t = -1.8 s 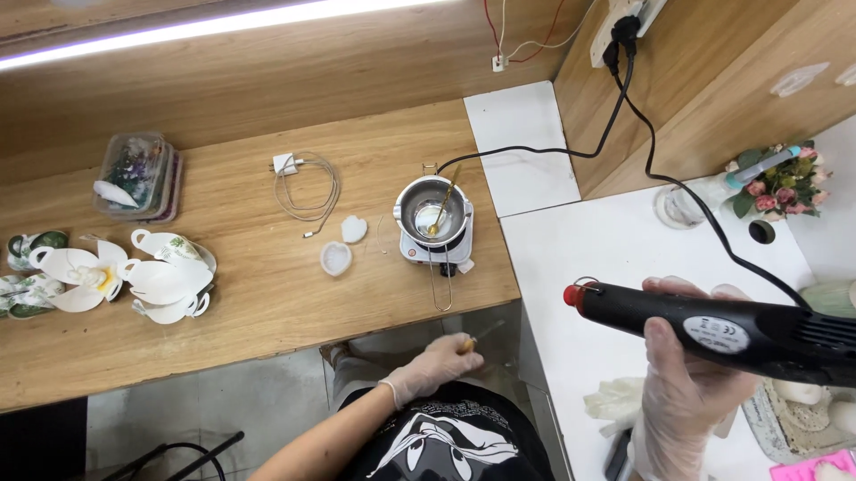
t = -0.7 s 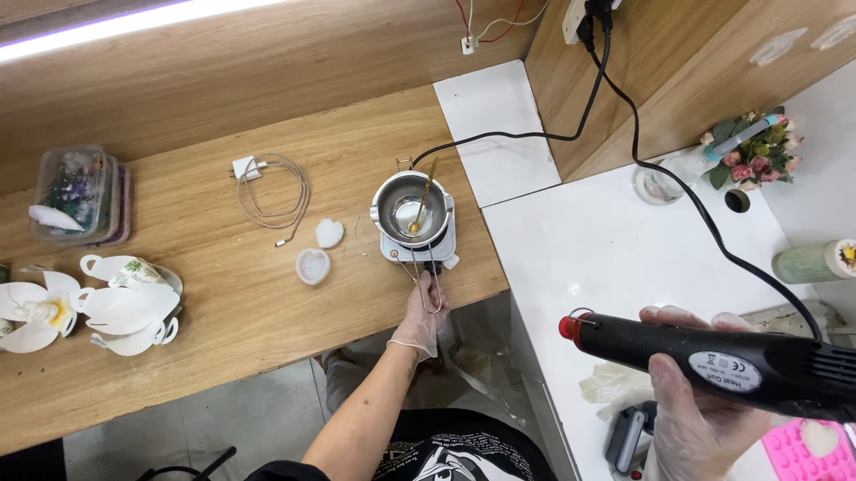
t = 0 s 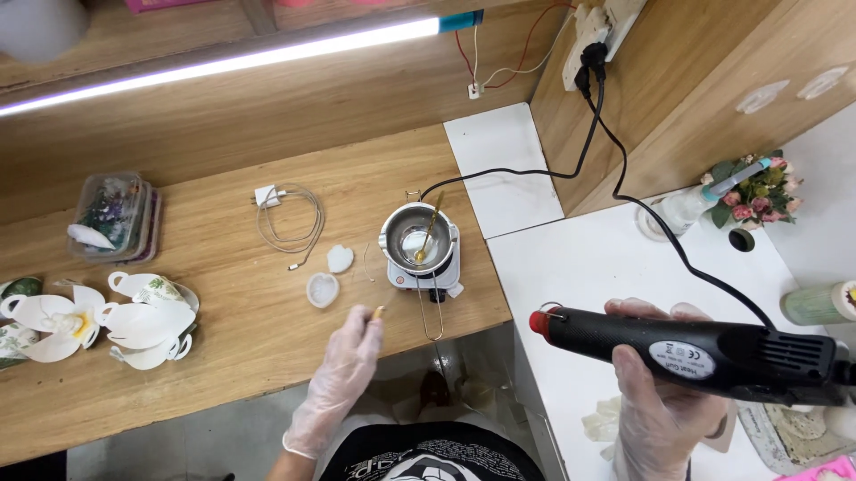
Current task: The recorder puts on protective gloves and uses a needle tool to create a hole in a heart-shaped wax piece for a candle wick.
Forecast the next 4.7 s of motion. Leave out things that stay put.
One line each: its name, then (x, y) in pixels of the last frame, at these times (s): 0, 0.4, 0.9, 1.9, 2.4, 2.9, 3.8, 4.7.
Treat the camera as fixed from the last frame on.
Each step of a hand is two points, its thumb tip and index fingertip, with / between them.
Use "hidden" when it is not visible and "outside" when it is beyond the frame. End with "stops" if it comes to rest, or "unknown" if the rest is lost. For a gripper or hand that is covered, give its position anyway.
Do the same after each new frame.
black heat gun with red nozzle: (689, 355) (678, 345) (687, 341) (680, 338) (657, 331) (599, 305) (542, 246) (556, 269)
needle tool with wooden handle: (377, 314) (498, 309) (511, 306) (502, 298) (480, 292) (453, 287) (410, 268) (411, 269)
left hand: (378, 321)/(378, 319) (495, 319)/(482, 314) (508, 318)/(492, 309) (490, 308)/(488, 292) (474, 305)/(468, 300) (448, 295)/(446, 286) (407, 276)/(404, 263) (408, 278)/(407, 259)
right hand: (616, 346)/(670, 315) (600, 333)/(661, 295) (612, 327)/(673, 294) (597, 322)/(662, 290) (582, 316)/(642, 287) (529, 306)/(587, 266) (478, 263)/(525, 211) (485, 275)/(537, 244)

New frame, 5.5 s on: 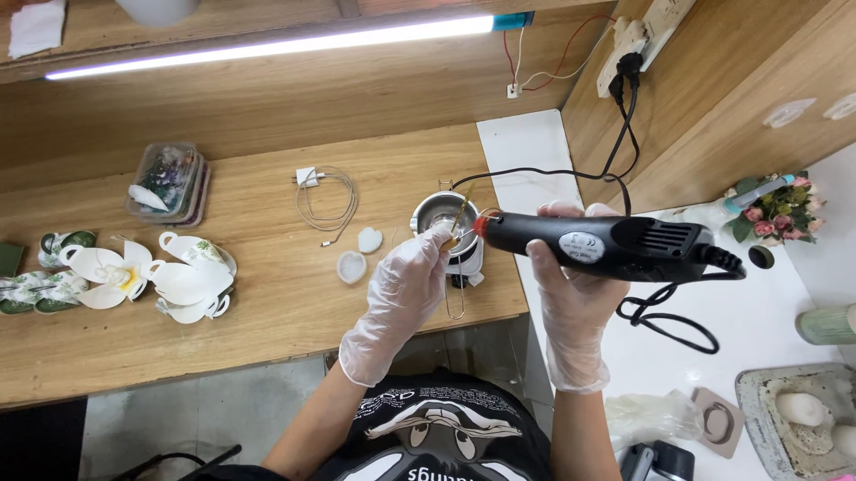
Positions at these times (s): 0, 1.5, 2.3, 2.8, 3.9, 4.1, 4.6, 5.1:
left hand: (443, 253)/(447, 231) (448, 253)/(442, 242) (445, 253)/(438, 248) (442, 253)/(439, 256) (447, 255)/(440, 264) (444, 255)/(435, 252) (450, 252)/(441, 258) (452, 253)/(447, 260)
right hand: (533, 243)/(585, 212) (514, 247)/(565, 210) (511, 244)/(563, 209) (513, 247)/(564, 209) (516, 244)/(568, 209) (517, 245)/(569, 207) (515, 246)/(568, 209) (525, 246)/(580, 213)

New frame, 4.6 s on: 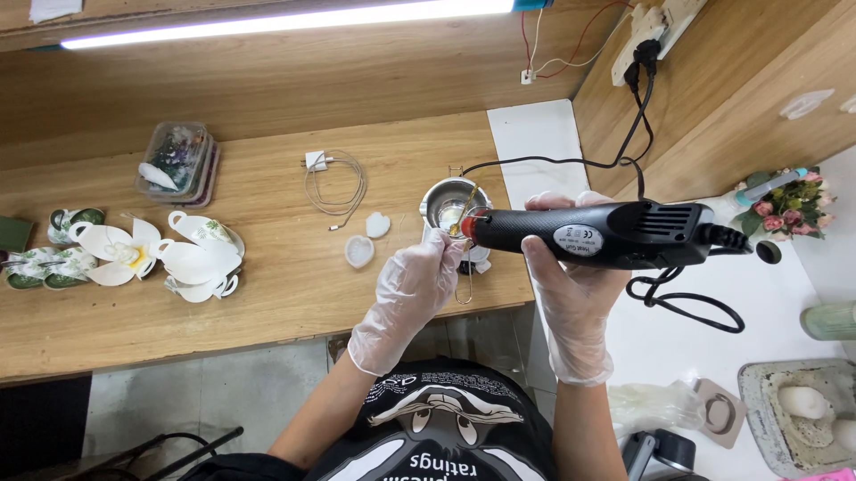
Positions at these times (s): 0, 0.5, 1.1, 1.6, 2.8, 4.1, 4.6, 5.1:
black heat gun with red nozzle: (588, 234) (604, 236) (598, 233) (592, 232) (595, 230) (558, 255) (562, 235) (566, 236)
needle tool with wooden handle: (451, 239) (454, 240) (455, 246) (452, 238) (453, 238) (330, 286) (348, 269) (445, 282)
left hand: (457, 244)/(448, 250) (459, 244)/(453, 252) (464, 252)/(447, 243) (455, 244)/(447, 239) (455, 245)/(451, 244) (332, 290)/(329, 293) (355, 271)/(360, 273) (438, 254)/(449, 266)
right hand: (524, 238)/(579, 201) (534, 238)/(592, 205) (533, 238)/(586, 204) (532, 237)/(583, 203) (531, 236)/(585, 198) (531, 231)/(558, 232) (533, 238)/(547, 225) (441, 287)/(441, 262)

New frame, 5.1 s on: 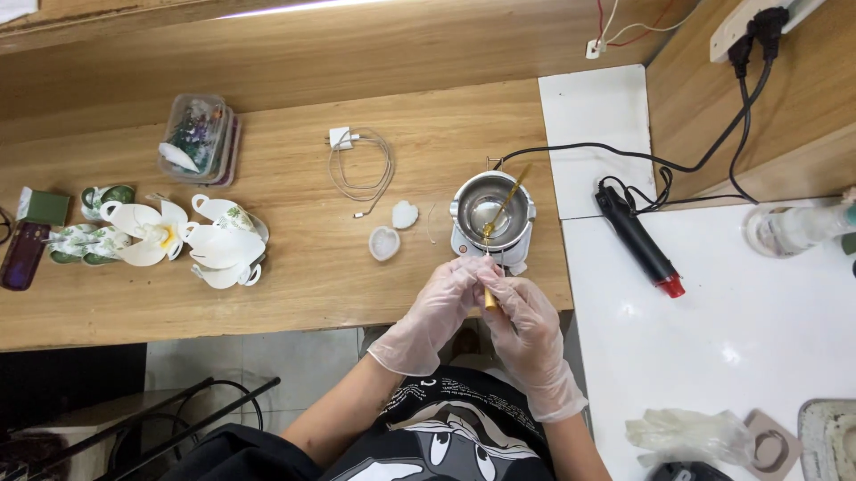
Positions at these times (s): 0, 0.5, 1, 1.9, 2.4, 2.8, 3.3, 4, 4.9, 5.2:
needle tool with wooden handle: (488, 294) (628, 305) (599, 296) (504, 306) (507, 305) (505, 310) (503, 304) (493, 282) (493, 298) (493, 296)
white heart-shaped wax piece: (404, 214) (419, 215) (433, 222) (450, 263) (455, 261) (456, 262) (455, 259) (429, 251) (436, 296) (438, 287)
left hand: (482, 260)/(494, 273) (426, 226)/(408, 201) (445, 236)/(433, 205) (422, 245)/(448, 234) (429, 248)/(451, 233) (430, 250)/(452, 234) (437, 247)/(451, 232) (429, 248)/(431, 216) (471, 299)/(482, 240) (472, 289)/(481, 233)
right hand: (484, 301)/(486, 275) (621, 314)/(636, 301) (608, 302)/(617, 295) (496, 300)/(504, 297) (498, 299)/(505, 299) (493, 301)/(502, 299) (492, 301)/(498, 291) (491, 290)/(489, 272) (499, 301)/(495, 287) (502, 300)/(491, 290)

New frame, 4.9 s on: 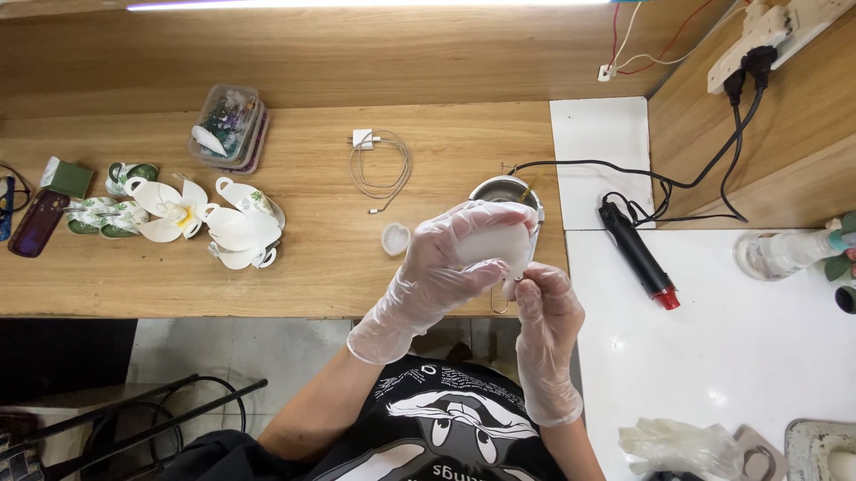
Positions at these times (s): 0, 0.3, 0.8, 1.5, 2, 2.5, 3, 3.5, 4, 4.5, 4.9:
needle tool with wooden handle: (518, 282) (516, 281) (519, 270) (540, 285) (521, 282) (518, 283) (520, 290) (546, 288) (526, 286) (540, 297) (548, 307)
white heart-shaped wax piece: (496, 249) (495, 243) (497, 227) (499, 228) (509, 239) (496, 242) (487, 245) (481, 245) (480, 250) (477, 252) (486, 255)
left hand: (511, 269)/(522, 216) (511, 261)/(520, 211) (498, 234)/(516, 198) (506, 247)/(523, 192) (522, 263)/(540, 210) (495, 260)/(526, 211) (482, 257)/(512, 214) (496, 270)/(497, 206) (494, 276)/(507, 215) (488, 281)/(506, 215) (499, 286)/(514, 220)
right hand: (524, 284)/(518, 273) (526, 284)/(514, 276) (524, 272)/(519, 272) (522, 273)/(536, 268) (531, 284)/(529, 276) (529, 281)/(516, 284) (517, 297)/(513, 284) (528, 280)/(536, 273) (531, 290)/(531, 286) stops

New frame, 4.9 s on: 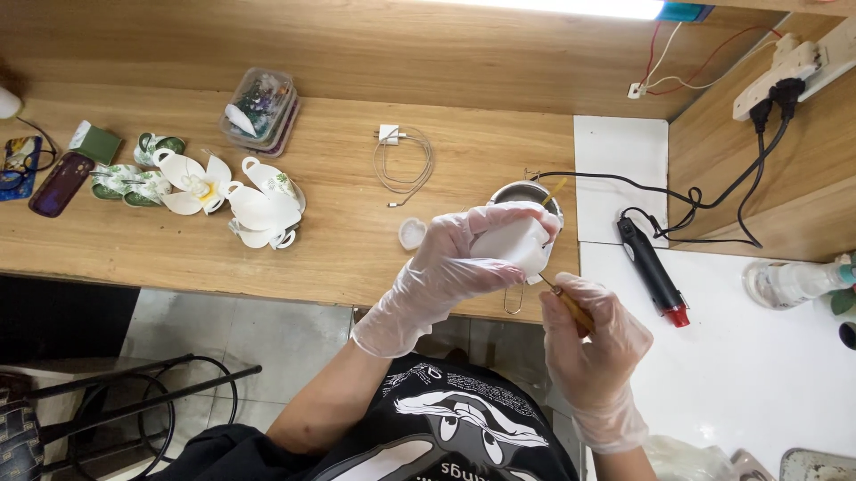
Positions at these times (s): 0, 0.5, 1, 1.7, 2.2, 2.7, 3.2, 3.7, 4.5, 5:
needle tool with wooden handle: (568, 305) (545, 292) (543, 297) (549, 286) (526, 271) (513, 262) (521, 260) (524, 266) (524, 257) (513, 273)
white heart-shaped wax piece: (515, 247) (513, 264) (515, 269) (523, 247) (472, 244) (466, 226) (467, 219) (468, 223) (470, 237) (467, 230)
left hand: (528, 278)/(545, 214) (506, 241)/(544, 223) (511, 252)/(545, 239) (525, 262)/(542, 209) (465, 221)/(486, 238) (465, 214)/(471, 236) (468, 211)/(474, 229) (466, 212)/(475, 229) (461, 219)/(484, 226) (470, 227)/(477, 221)
right hand: (544, 291)/(552, 283) (552, 290)/(531, 291) (556, 294)/(538, 289) (553, 290)/(553, 287) (531, 287)/(541, 272) (521, 268)/(524, 263) (522, 268)/(528, 255) (520, 265)/(521, 262) (555, 265)/(543, 248) (524, 267)/(512, 289)

